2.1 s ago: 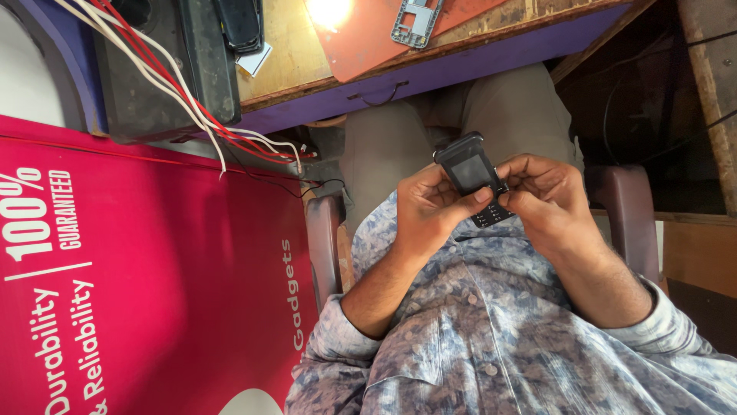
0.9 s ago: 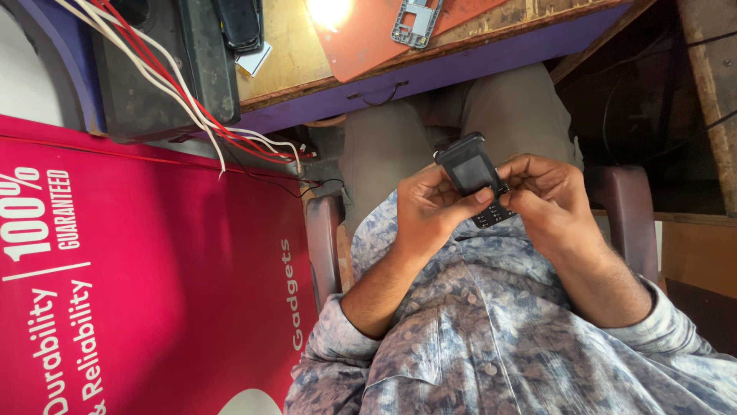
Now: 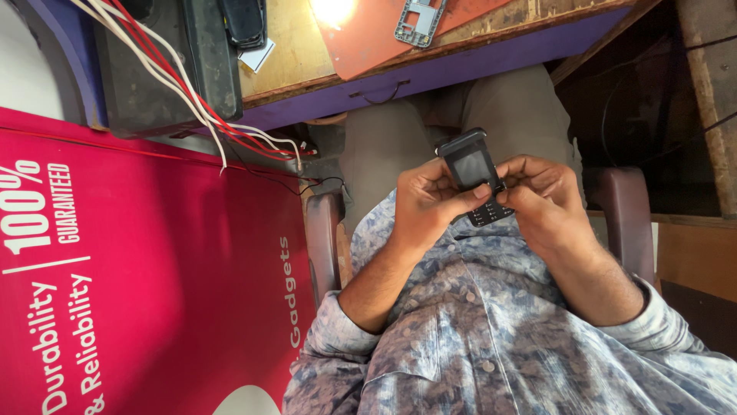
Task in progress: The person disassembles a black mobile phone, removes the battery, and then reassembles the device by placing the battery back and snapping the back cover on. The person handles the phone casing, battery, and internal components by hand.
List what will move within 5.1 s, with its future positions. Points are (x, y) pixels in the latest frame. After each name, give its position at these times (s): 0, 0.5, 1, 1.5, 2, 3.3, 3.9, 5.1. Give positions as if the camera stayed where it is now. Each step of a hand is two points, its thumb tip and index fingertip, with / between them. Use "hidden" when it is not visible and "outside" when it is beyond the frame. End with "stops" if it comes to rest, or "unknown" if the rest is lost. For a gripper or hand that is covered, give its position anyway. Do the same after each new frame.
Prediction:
black keypad mobile phone: (474, 176) (475, 177) (475, 178) (466, 173) (448, 183) (473, 196) (479, 207) (482, 212)
black phone battery: hidden hidden hidden hidden (457, 198) (574, 201) (565, 200) (575, 202)
left hand: (484, 192)/(479, 175) (484, 193)/(480, 174) (484, 194)/(481, 175) (474, 186)/(474, 166) (412, 152)/(470, 125) (443, 159)/(490, 135) (456, 166)/(511, 173) (469, 183)/(503, 179)
right hand: (503, 182)/(486, 167) (505, 180)/(488, 167) (507, 183)/(491, 170) (487, 194)/(479, 163) (468, 238)/(470, 178) (535, 194)/(543, 170) (515, 191)/(517, 178) (527, 199)/(531, 173)

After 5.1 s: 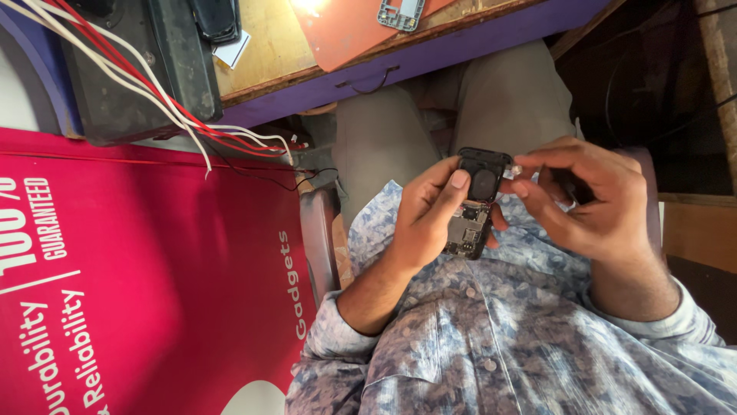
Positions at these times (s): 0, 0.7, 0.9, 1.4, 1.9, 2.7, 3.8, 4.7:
black keypad mobile phone: (476, 203) (480, 209) (482, 211) (487, 211) (488, 218) (485, 216) (490, 208) (501, 215)
black phone battery: (572, 187) (578, 197) (579, 198) (577, 191) (573, 201) (559, 180) (556, 192) (561, 204)
left hand: (460, 173)/(496, 166) (496, 211)/(494, 153) (499, 216)/(497, 155) (501, 225)/(501, 163) (503, 228)/(506, 166) (472, 181)/(510, 177) (481, 198)/(500, 161) (493, 220)/(508, 179)
right hand: (522, 186)/(524, 159) (514, 180)/(521, 164) (516, 180)/(521, 163) (526, 190)/(531, 171) (525, 187)/(530, 173) (522, 182)/(519, 171) (525, 198)/(516, 177) (525, 215)/(522, 193)

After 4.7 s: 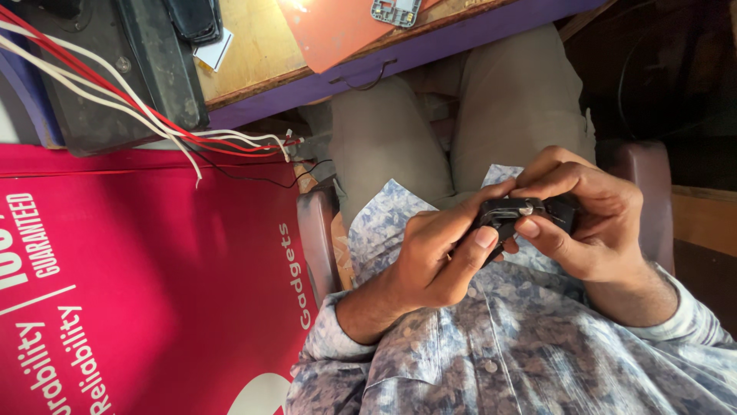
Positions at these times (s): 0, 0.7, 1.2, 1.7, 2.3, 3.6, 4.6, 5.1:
left hand: (488, 230)/(505, 186) (486, 229)/(507, 189) (476, 222)/(508, 182) (473, 208)/(513, 182) (460, 197)/(505, 176) (474, 215)/(511, 196) (478, 212)/(516, 205) (479, 219)/(505, 182)
right hand: (522, 224)/(519, 201) (522, 221)/(525, 205) (521, 212)/(526, 199) (521, 206)/(521, 190) (539, 204)/(521, 178) (528, 212)/(524, 192) (523, 217)/(530, 201) (525, 216)/(527, 205)

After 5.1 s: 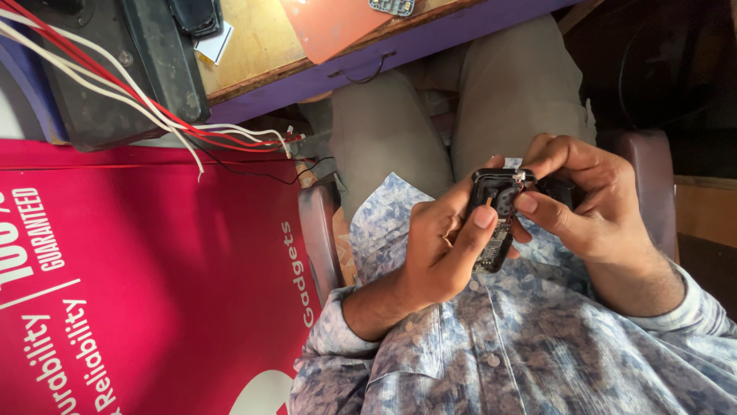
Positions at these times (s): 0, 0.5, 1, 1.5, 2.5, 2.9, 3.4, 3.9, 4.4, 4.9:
black phone battery: (557, 191) (557, 193) (559, 197) (580, 196) (585, 205) (595, 204) (577, 201) (578, 204) (594, 201) (596, 199)
left hand: (479, 204)/(505, 166) (479, 198)/(517, 186) (495, 209)/(518, 189) (509, 220)/(524, 201) (511, 218)/(517, 190) (509, 218)/(528, 199) (515, 219)/(531, 207) (518, 220)/(529, 202) (515, 218)/(527, 205) (512, 219)/(523, 204)
right hand: (526, 200)/(527, 189) (522, 199)/(528, 193) (521, 204)/(529, 194) (532, 200)/(532, 178) (529, 202)/(545, 183) (549, 200)/(547, 183) (542, 205)/(541, 187) (535, 212)/(542, 190) (533, 207)/(542, 181) (542, 208)/(538, 188)

